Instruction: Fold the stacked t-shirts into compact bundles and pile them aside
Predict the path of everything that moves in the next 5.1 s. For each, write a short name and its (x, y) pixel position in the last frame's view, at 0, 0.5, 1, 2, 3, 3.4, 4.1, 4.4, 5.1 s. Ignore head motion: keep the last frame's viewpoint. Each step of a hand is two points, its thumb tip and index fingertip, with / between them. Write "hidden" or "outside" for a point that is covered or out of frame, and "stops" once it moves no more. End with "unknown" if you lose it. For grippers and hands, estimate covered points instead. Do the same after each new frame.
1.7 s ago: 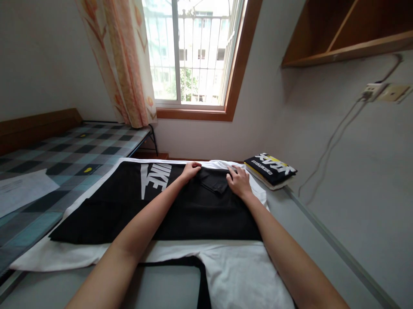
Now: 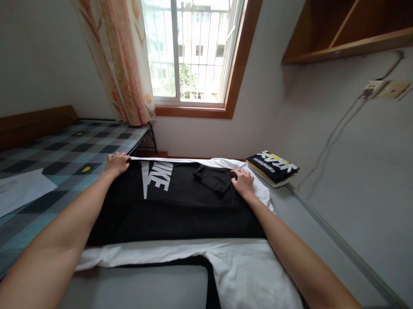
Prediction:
black Nike t-shirt: (176, 202) (178, 202) (175, 210) (175, 211) (177, 216) (178, 215) (175, 209) (176, 210) hidden
left hand: (128, 164)/(132, 162) (117, 160)/(119, 160) (86, 201)/(95, 201) (75, 210)/(85, 207) (193, 209)/(194, 207) (186, 203)/(188, 203) (169, 192)/(167, 181) (168, 192)/(165, 181) unknown
right hand: (235, 177)/(231, 171) (237, 168)/(235, 167) (251, 194)/(248, 194) (256, 202)/(254, 203) (204, 204)/(203, 204) (208, 201)/(206, 192) (221, 193)/(224, 183) (221, 194)/(225, 183) unknown

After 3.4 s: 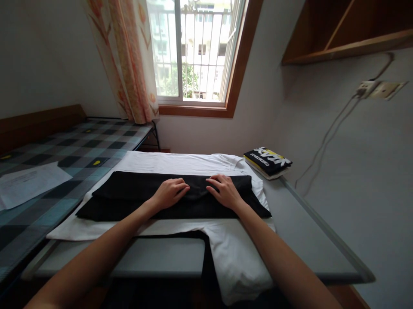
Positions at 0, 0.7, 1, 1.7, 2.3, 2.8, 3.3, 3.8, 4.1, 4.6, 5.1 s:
left hand: (188, 189)/(189, 190) (173, 181)/(171, 172) (172, 182)/(169, 173) unknown
right hand: (207, 188)/(205, 181) (219, 183)/(223, 175) (219, 184)/(224, 175) unknown

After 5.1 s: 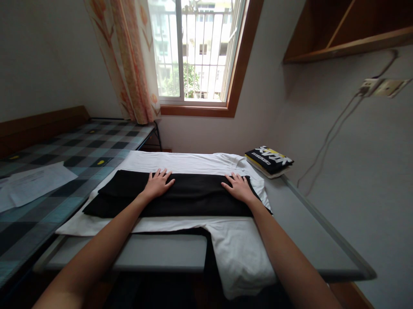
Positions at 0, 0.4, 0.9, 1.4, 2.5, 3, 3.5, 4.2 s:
black Nike t-shirt: (181, 195) (181, 195) (181, 195) (180, 195) (180, 195) (196, 188) stops
right hand: (222, 183)/(225, 175) (222, 184)/(225, 175) (250, 169)/(246, 167) (247, 179)/(254, 186) (242, 180)/(245, 182) (249, 168)/(253, 167) (240, 172)/(242, 166) (235, 177)/(235, 172)

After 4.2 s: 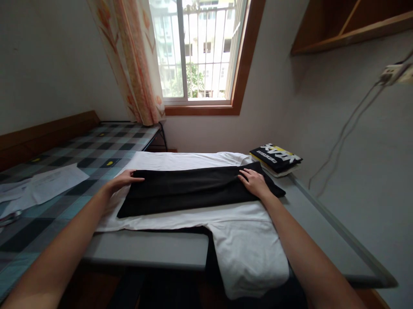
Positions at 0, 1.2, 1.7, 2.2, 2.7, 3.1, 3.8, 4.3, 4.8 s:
black Nike t-shirt: (197, 189) (192, 187) (190, 187) (206, 186) (213, 186) stops
left hand: (146, 180)/(145, 177) (131, 173)/(129, 173) (133, 181)/(130, 179) (169, 163)/(170, 151) (201, 180)/(202, 172) (187, 158)/(185, 156) (175, 162)/(173, 169) (174, 166)/(172, 170) (181, 169)/(180, 167)
right hand: (239, 176)/(239, 171) (242, 174)/(240, 170) (236, 176)/(237, 179) stops

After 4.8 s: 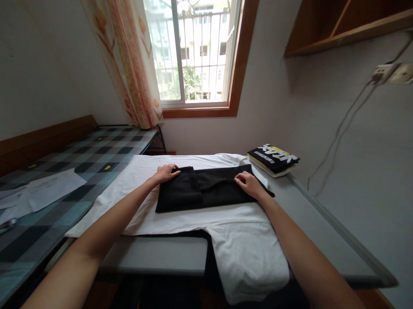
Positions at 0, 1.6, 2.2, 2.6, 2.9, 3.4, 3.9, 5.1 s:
black Nike t-shirt: (210, 188) (213, 188) (211, 187) (207, 184) (201, 185) (200, 185) stops
left hand: (179, 171)/(178, 169) (194, 171)/(193, 166) (172, 179)/(166, 181) (166, 174)/(161, 162) (170, 174)/(169, 168) (188, 188)/(193, 176) (185, 188)/(190, 177) (177, 182)/(178, 172)
right hand: (236, 179)/(235, 182) (235, 179)/(235, 181) (250, 171)/(250, 173) (258, 171)/(258, 172) (253, 173)/(252, 175) (245, 174)/(244, 175) (232, 186)/(229, 178) (232, 185)/(229, 178)

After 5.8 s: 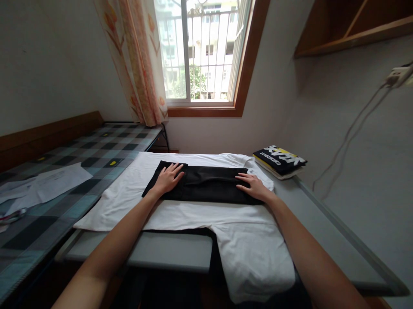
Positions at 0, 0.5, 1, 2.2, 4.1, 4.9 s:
black Nike t-shirt: (201, 184) (201, 184) (201, 184) (203, 183) (218, 182) (217, 182)
left hand: (182, 174)/(183, 166) (180, 173)/(180, 165) (188, 178)/(189, 173) (187, 182)/(193, 173) unknown
right hand: (237, 185)/(234, 178) (237, 185)/(234, 178) (237, 185)/(234, 179) (242, 176)/(247, 172) (254, 175)/(260, 177) unknown

